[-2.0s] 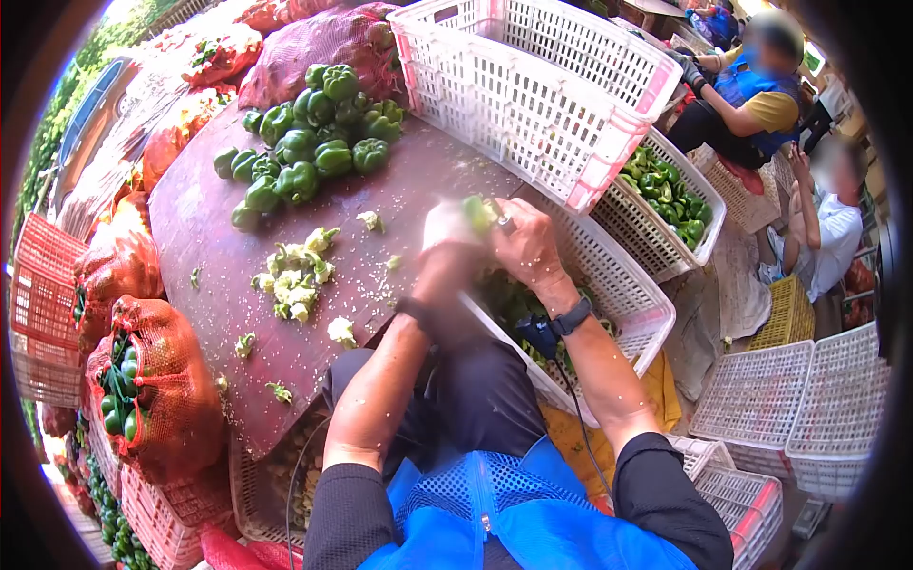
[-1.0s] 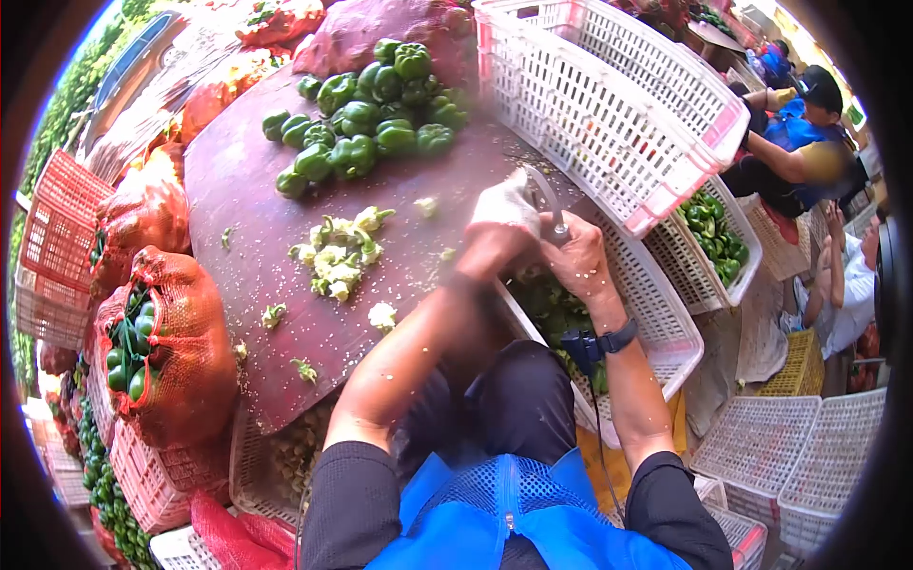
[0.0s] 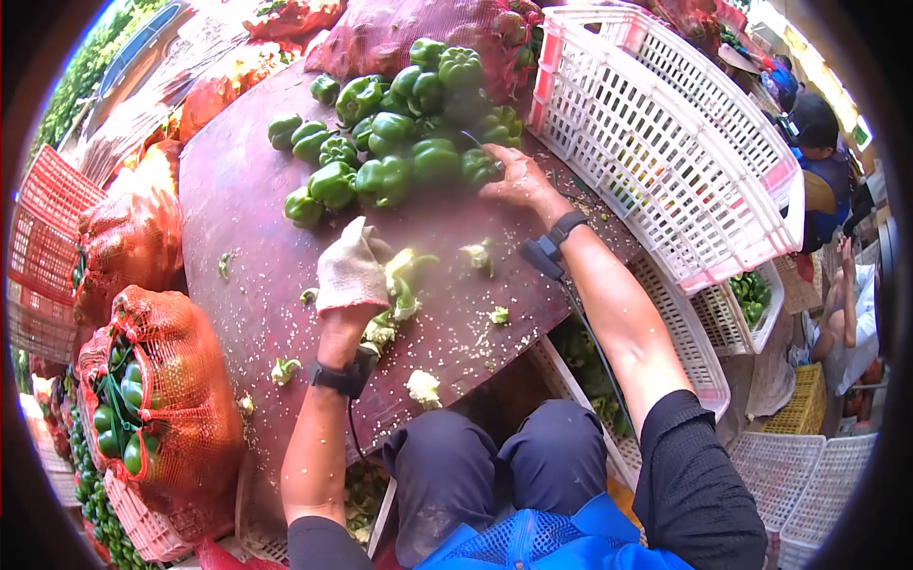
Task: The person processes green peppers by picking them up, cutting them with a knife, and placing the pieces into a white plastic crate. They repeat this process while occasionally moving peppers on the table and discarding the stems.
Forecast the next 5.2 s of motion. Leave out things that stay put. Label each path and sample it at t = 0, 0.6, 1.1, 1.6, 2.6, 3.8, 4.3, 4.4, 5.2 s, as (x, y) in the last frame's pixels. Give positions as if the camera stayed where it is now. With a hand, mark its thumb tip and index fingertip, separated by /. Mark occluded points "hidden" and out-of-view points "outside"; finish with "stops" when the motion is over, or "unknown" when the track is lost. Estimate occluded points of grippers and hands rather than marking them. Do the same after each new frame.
curved knife: (478, 145) hidden hidden hidden (662, 338) (644, 345) (640, 305) (640, 303) (577, 265)
green bell pepper: (479, 168) (529, 268) (552, 275) (584, 310) (622, 328) (621, 331) (623, 287) (622, 283) hidden
left hand: (373, 237)/(372, 224) (516, 233)/(519, 245) (541, 256)/(552, 260) (553, 236)/(568, 262) (594, 306)/(591, 289) (603, 282)/(606, 297) (609, 273)/(599, 268) (602, 266)/(592, 265) (465, 196)/(466, 191)
right hand: (483, 190)/(493, 143) (546, 298)/(537, 239) (583, 340)/(587, 324) (611, 330)/(614, 286) (640, 352)/(633, 311) (634, 364)/(639, 320) (630, 313)/(642, 296) (632, 308)/(645, 293) (560, 276)/(555, 254)

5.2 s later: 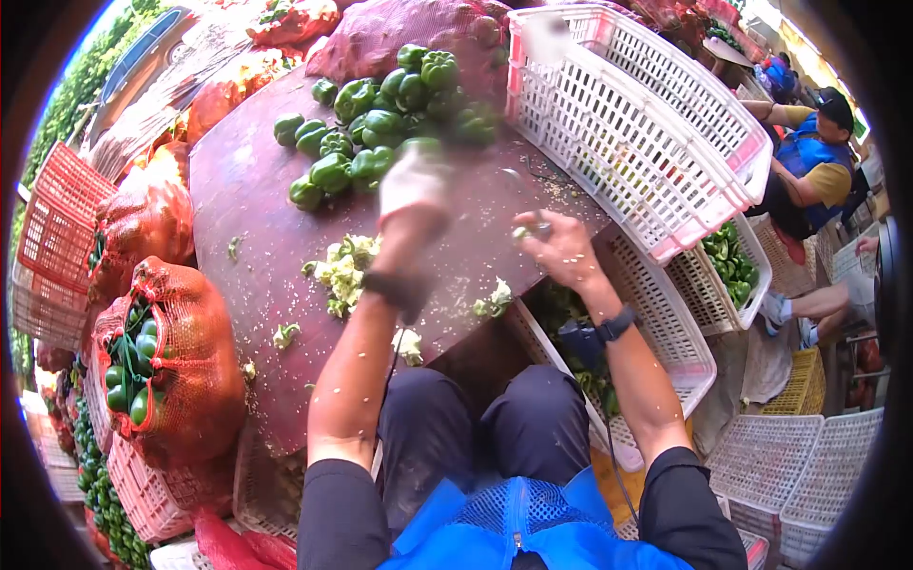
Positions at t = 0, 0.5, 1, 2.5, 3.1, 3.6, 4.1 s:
curved knife: (539, 228) (502, 205) (459, 182) (600, 232) (606, 261) (639, 260) hidden
green bell pepper: (421, 150) (416, 152) (445, 200) (530, 247) (550, 255) (555, 269) (588, 255)
left hand: (435, 171)/(438, 168) (330, 192)/(359, 204) (409, 188)/(422, 197) (498, 181)/(531, 205) (560, 246)/(554, 229) (539, 208)/(572, 235) (525, 208)/(550, 209)
right hand: (523, 238)/(519, 220) (404, 159)/(442, 144) (447, 223)/(444, 169) (578, 286)/(583, 222) (589, 298)/(593, 250) (608, 290)/(602, 262) (659, 287)/(662, 272)

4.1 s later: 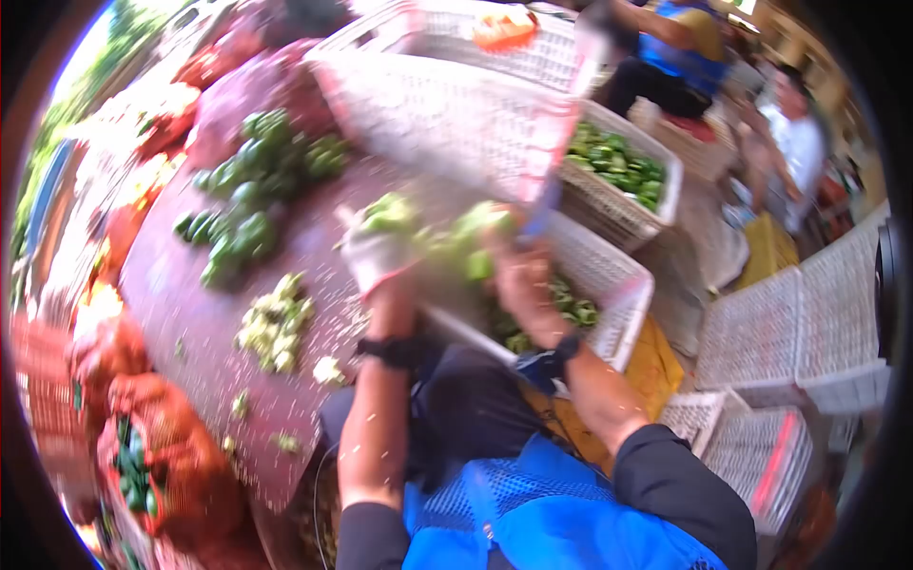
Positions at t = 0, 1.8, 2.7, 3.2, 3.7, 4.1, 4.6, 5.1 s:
curved knife: hidden (486, 175) (361, 228) (358, 223) (388, 220) (418, 217) (465, 213) hidden
green bell pepper: (428, 231) (472, 263) hidden hidden hidden hidden hidden hidden
large green bell pepper: (257, 234) (257, 234) (260, 214) (289, 219) (346, 253) (350, 257) (409, 255) (412, 245)
left hand: (344, 221)/(374, 209) (443, 234)/(439, 235) (260, 229)/(266, 222) (274, 228)/(270, 226) (329, 236)/(337, 235) (335, 217)/(361, 227) (352, 218)/(389, 219) (422, 250)/(418, 234)
right hand: (494, 229)/(500, 213) (469, 213)/(467, 192) (361, 261)/(358, 247) (354, 251)/(360, 244) (408, 275)/(416, 270) (455, 298)/(462, 275) (440, 280)/(436, 227) (439, 280)/(438, 224)

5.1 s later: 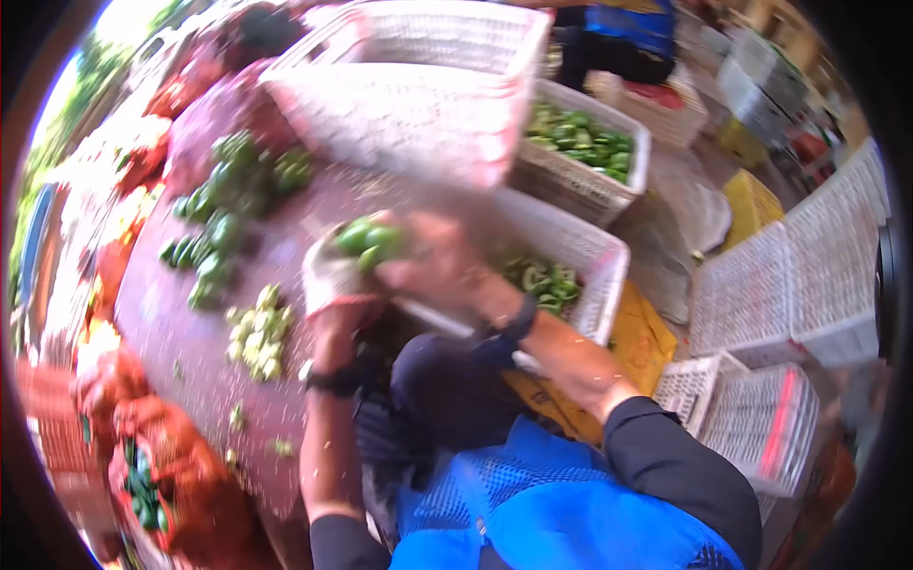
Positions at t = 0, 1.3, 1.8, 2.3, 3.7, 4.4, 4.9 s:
curved knife: hidden (444, 190) (400, 238) (387, 201) hidden (317, 258) (286, 369)
large green bell pepper: (368, 242) (389, 243) (367, 251) (356, 225) hidden hidden hidden
pile of pepper stems and cores: (261, 333) (261, 333) (261, 333) (261, 333) (257, 436) (304, 530) (304, 530)
left hand: (376, 245)/(372, 231) (351, 218)/(394, 214) (392, 244)/(388, 236) (402, 261)/(395, 255) (233, 412)/(240, 416) (311, 377)/(306, 359) (290, 510)/(289, 495)
right hand: (389, 270)/(385, 218) (419, 219)/(427, 220) (402, 262)/(388, 224) (382, 227)/(390, 208) (275, 417)/(255, 402) (341, 288)/(337, 262) (306, 387)/(300, 377)

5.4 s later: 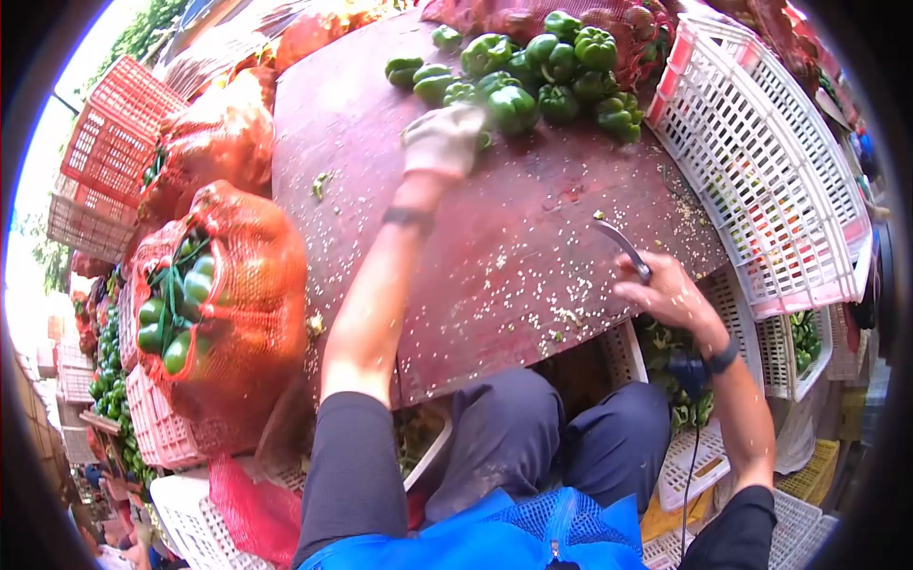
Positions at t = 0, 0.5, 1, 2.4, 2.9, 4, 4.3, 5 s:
curved knife: (625, 248) (646, 266) (666, 251) (777, 305) hidden (782, 291) (769, 286) (566, 226)
green bell pepper: (468, 131) (529, 169) (608, 229) (686, 299) (711, 318) (724, 300) (701, 373) hidden
left hand: (466, 129)/(473, 123) (487, 159)/(493, 156) (605, 200)/(613, 183) (626, 220)/(648, 227) (703, 271)/(697, 282) (721, 325)/(709, 297) (700, 277)/(698, 244) (441, 140)/(441, 143)
right hand: (619, 293)/(620, 270) (632, 299)/(629, 290) (664, 288)/(656, 304) (708, 350)/(727, 306) (723, 352)/(749, 306) (757, 305)/(766, 300) (739, 304)/(751, 292) (569, 260)/(566, 234)

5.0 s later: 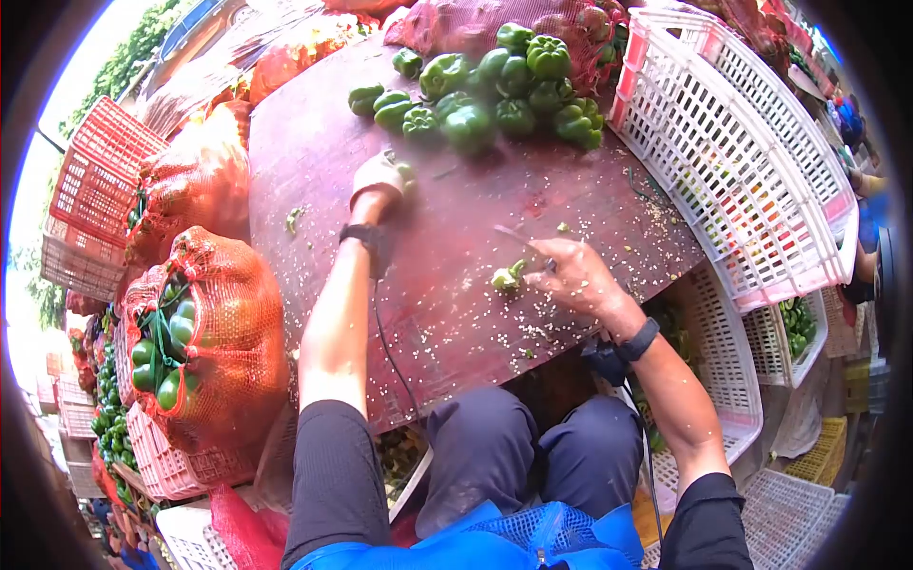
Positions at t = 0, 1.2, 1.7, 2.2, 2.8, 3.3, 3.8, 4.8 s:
curved knife: (525, 244) hidden (669, 282) (842, 230) (675, 274) (689, 312) (678, 324) hidden
small green bell pepper: (398, 177) (591, 287) (603, 312) (582, 278) (631, 298) (607, 313) (599, 315) (543, 292)
left hand: (403, 167)/(404, 170) (558, 252)/(575, 251) (585, 321)/(588, 288) (589, 267)/(594, 251) (621, 312)/(624, 263) (613, 286)/(607, 277) (562, 249)/(583, 261) (541, 307)/(532, 297)
right hand: (530, 277)/(526, 252) (596, 323)/(607, 269) (623, 334)/(612, 301) (817, 235)/(809, 213) (626, 333)/(637, 278) (621, 356)/(621, 327) (620, 371)/(618, 347) (546, 304)/(539, 283)

